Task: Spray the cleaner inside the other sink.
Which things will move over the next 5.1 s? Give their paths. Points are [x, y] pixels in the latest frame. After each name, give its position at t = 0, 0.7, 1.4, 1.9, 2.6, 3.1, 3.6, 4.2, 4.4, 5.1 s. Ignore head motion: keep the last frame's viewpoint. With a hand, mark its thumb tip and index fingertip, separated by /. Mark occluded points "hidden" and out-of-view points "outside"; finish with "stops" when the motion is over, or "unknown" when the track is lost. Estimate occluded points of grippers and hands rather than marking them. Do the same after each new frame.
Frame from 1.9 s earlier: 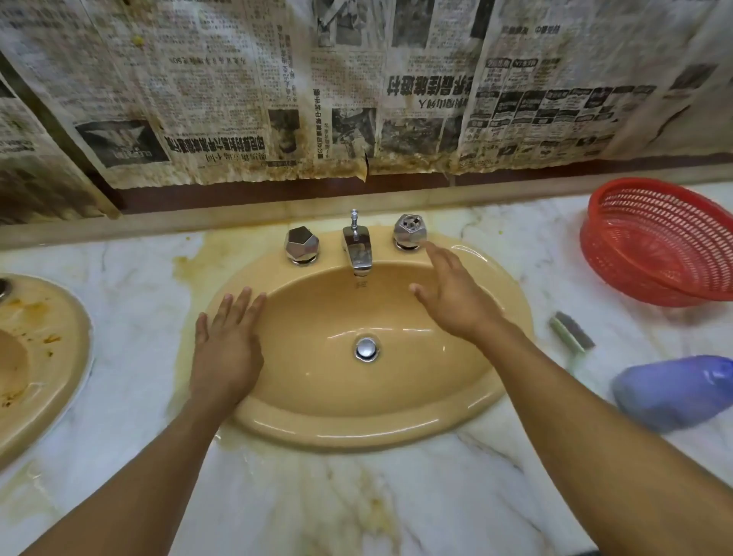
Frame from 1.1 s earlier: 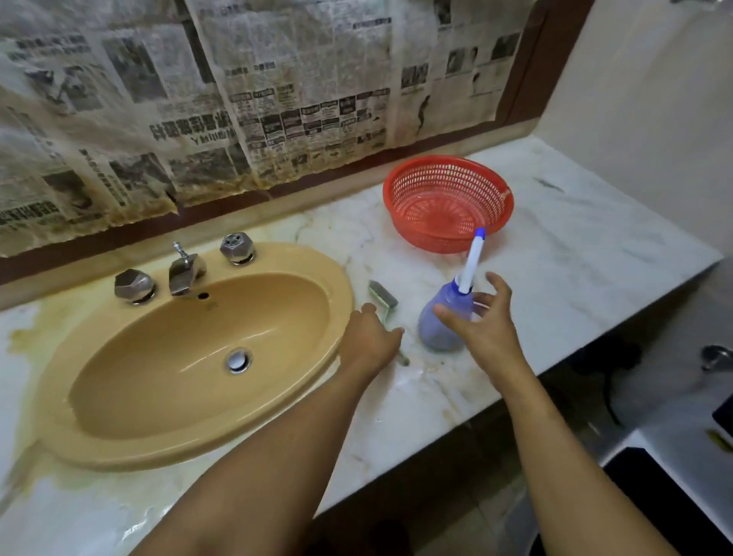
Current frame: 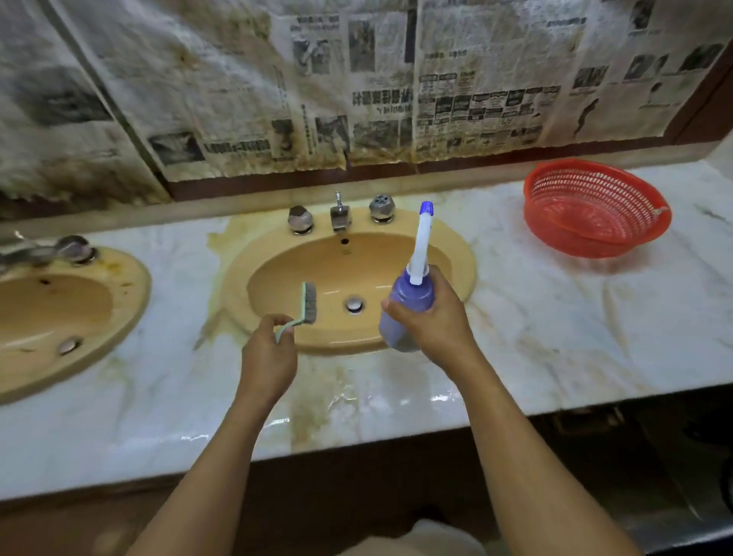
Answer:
purple spray bottle: [410, 300] [171, 363] [178, 332] [12, 343] outside outside outside outside outside outside
green scrub brush: [306, 314] [121, 379] [143, 355] [116, 365] stops
left hand: [284, 326]/[290, 321] [90, 393]/[100, 386] [118, 373]/[127, 362] outside outside outside outside outside outside outside
right hand: [382, 300]/[401, 277] [125, 381]/[141, 350] [140, 332]/[160, 305] outside outside outside outside outside outside outside

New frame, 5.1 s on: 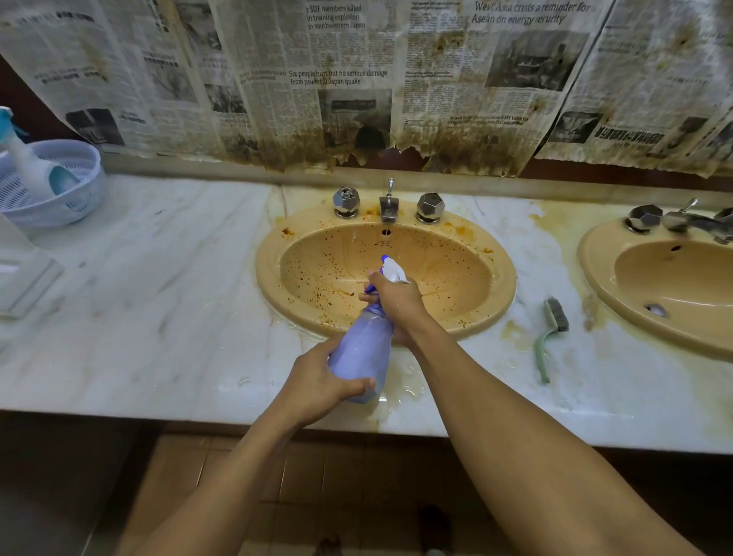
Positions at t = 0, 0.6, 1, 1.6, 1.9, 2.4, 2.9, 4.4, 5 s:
purple spray bottle: [365, 346] [377, 341] [366, 342] [363, 338] [353, 345] [319, 362] [304, 377] [332, 352] [337, 359]
left hand: [374, 377]/[350, 334] [378, 373]/[366, 328] [370, 373]/[355, 330] [365, 368]/[354, 325] [359, 375]/[341, 333] [322, 393]/[301, 342] [310, 407]/[291, 354] [331, 381]/[321, 333] [344, 392]/[325, 344]
right hand: [369, 276]/[370, 280] [394, 280]/[390, 281] [383, 280]/[379, 282] [375, 268]/[375, 267] [361, 279]/[363, 273] [324, 290]/[324, 288] [312, 304]/[309, 308] [351, 279]/[346, 286] [340, 287]/[336, 293]

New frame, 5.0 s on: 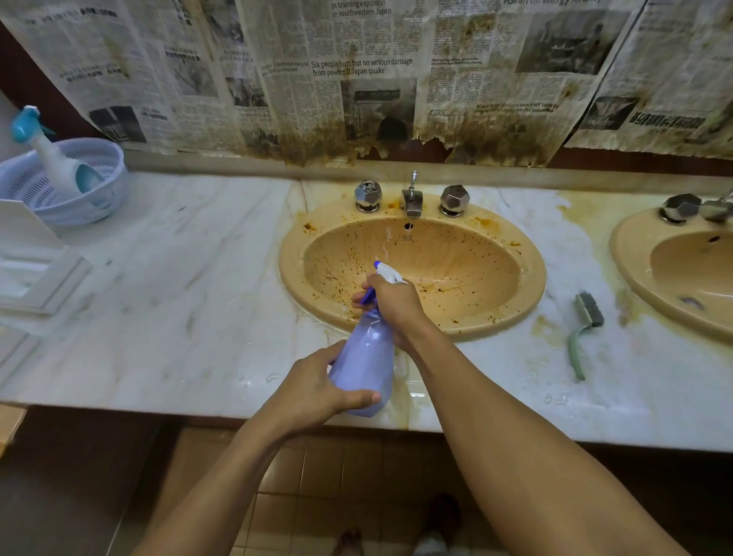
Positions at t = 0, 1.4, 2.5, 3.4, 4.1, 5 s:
purple spray bottle: [368, 355] [461, 346] [480, 356] [479, 370] [481, 392] [458, 388]
left hand: [378, 389]/[355, 340] [464, 375]/[465, 332] [479, 385]/[480, 356] [475, 401]/[479, 367] [477, 422]/[483, 379] [448, 419]/[464, 381]
right hand: [369, 282]/[364, 288] [487, 276]/[477, 278] [506, 290]/[497, 285] [515, 305]/[509, 288] [518, 322]/[506, 318] [498, 317]/[494, 300]

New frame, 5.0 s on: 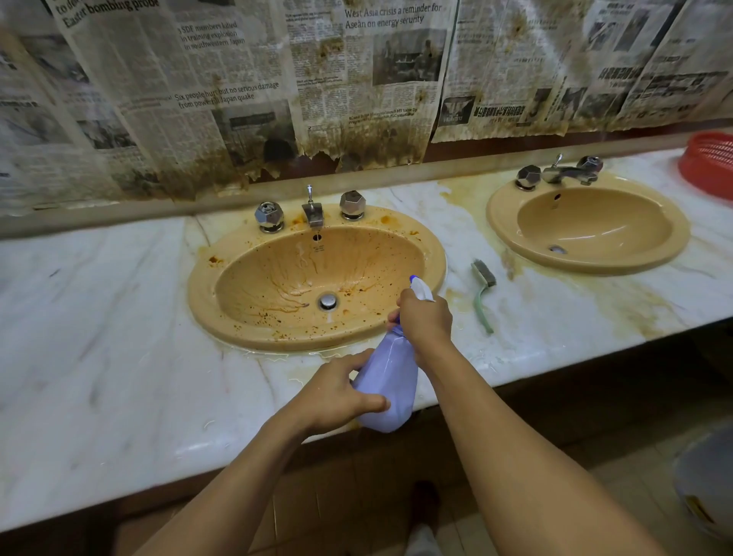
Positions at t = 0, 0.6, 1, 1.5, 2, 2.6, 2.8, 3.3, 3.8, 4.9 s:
purple spray bottle: [391, 371] [386, 373] [376, 380] [383, 367] [416, 314] [379, 272] [383, 267] [391, 282] [390, 297] [444, 264]
left hand: [386, 401]/[392, 363] [379, 405]/[382, 366] [374, 411]/[368, 364] [386, 394]/[379, 359] [242, 351]/[244, 341] [224, 345]/[195, 335] stops
right hand: [408, 298]/[403, 285] [408, 301]/[412, 282] [391, 303]/[392, 288] [385, 292]/[384, 293] [344, 286]/[355, 294] [307, 278]/[323, 280] [311, 278]/[329, 280] [314, 277]/[330, 281] [315, 281]/[330, 285] [368, 278]/[385, 283]

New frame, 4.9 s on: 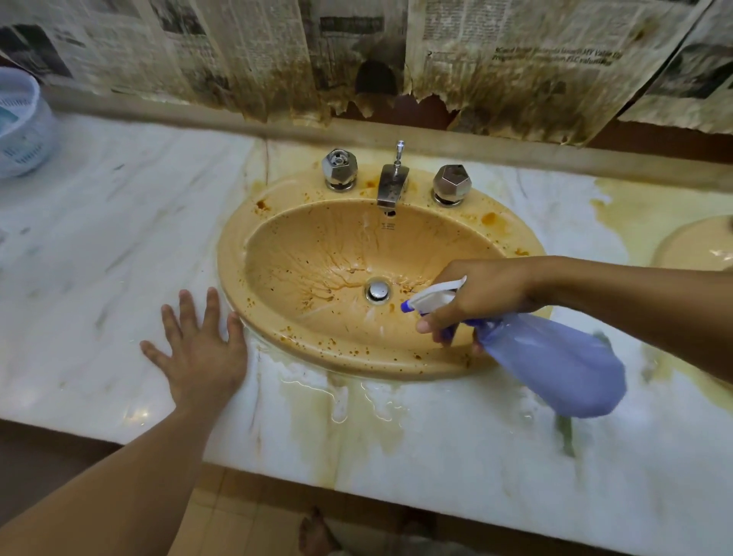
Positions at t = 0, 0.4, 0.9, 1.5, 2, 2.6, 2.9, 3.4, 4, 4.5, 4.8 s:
purple spray bottle: [543, 355] [611, 346] [627, 325] [556, 334] [675, 355] [607, 344] [580, 345] [538, 323] [540, 294] [561, 300] [552, 280]
left hand: [229, 317]/[205, 293] [230, 317]/[206, 294] [231, 317]/[207, 295] [231, 317]/[208, 295] [230, 318]/[207, 295] [231, 318]/[209, 296] [231, 318]/[208, 296] [231, 318]/[208, 295] [231, 318]/[207, 296] [225, 294]/[231, 275] [572, 318]/[517, 272]
right hand: [415, 324]/[439, 333] [480, 325]/[501, 329] [502, 308]/[513, 316] [435, 305]/[455, 308] [531, 317]/[562, 322] [540, 260]/[556, 260] [529, 260]/[538, 268] [499, 237]/[510, 250] [502, 216]/[507, 224] [518, 213]/[526, 228] [521, 178]/[524, 197]

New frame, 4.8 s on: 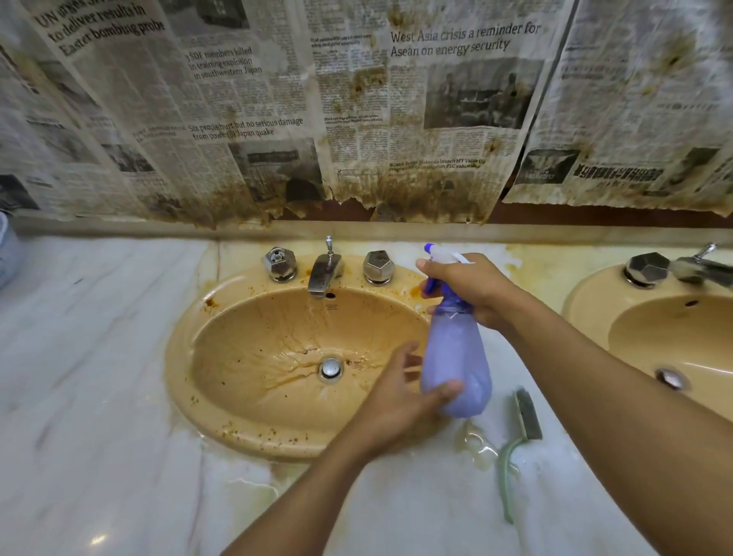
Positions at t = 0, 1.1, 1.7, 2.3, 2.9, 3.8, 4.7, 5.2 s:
purple spray bottle: [455, 350] [356, 358] [310, 365] [265, 391] [341, 343] [363, 307] [264, 394] [260, 555]
left hand: [466, 386]/[428, 344] [347, 389]/[346, 367] [299, 391]/[307, 361] [251, 423]/[260, 391] [350, 368]/[347, 348] [373, 316]/[366, 312] [294, 433]/[294, 370] outside/[275, 489]
right hand: [416, 265]/[425, 279] [368, 283]/[368, 292] [331, 290]/[332, 281] [294, 302]/[301, 314] [311, 291]/[318, 294] [327, 272]/[323, 282] [250, 319]/[247, 324] [257, 433]/[257, 457]

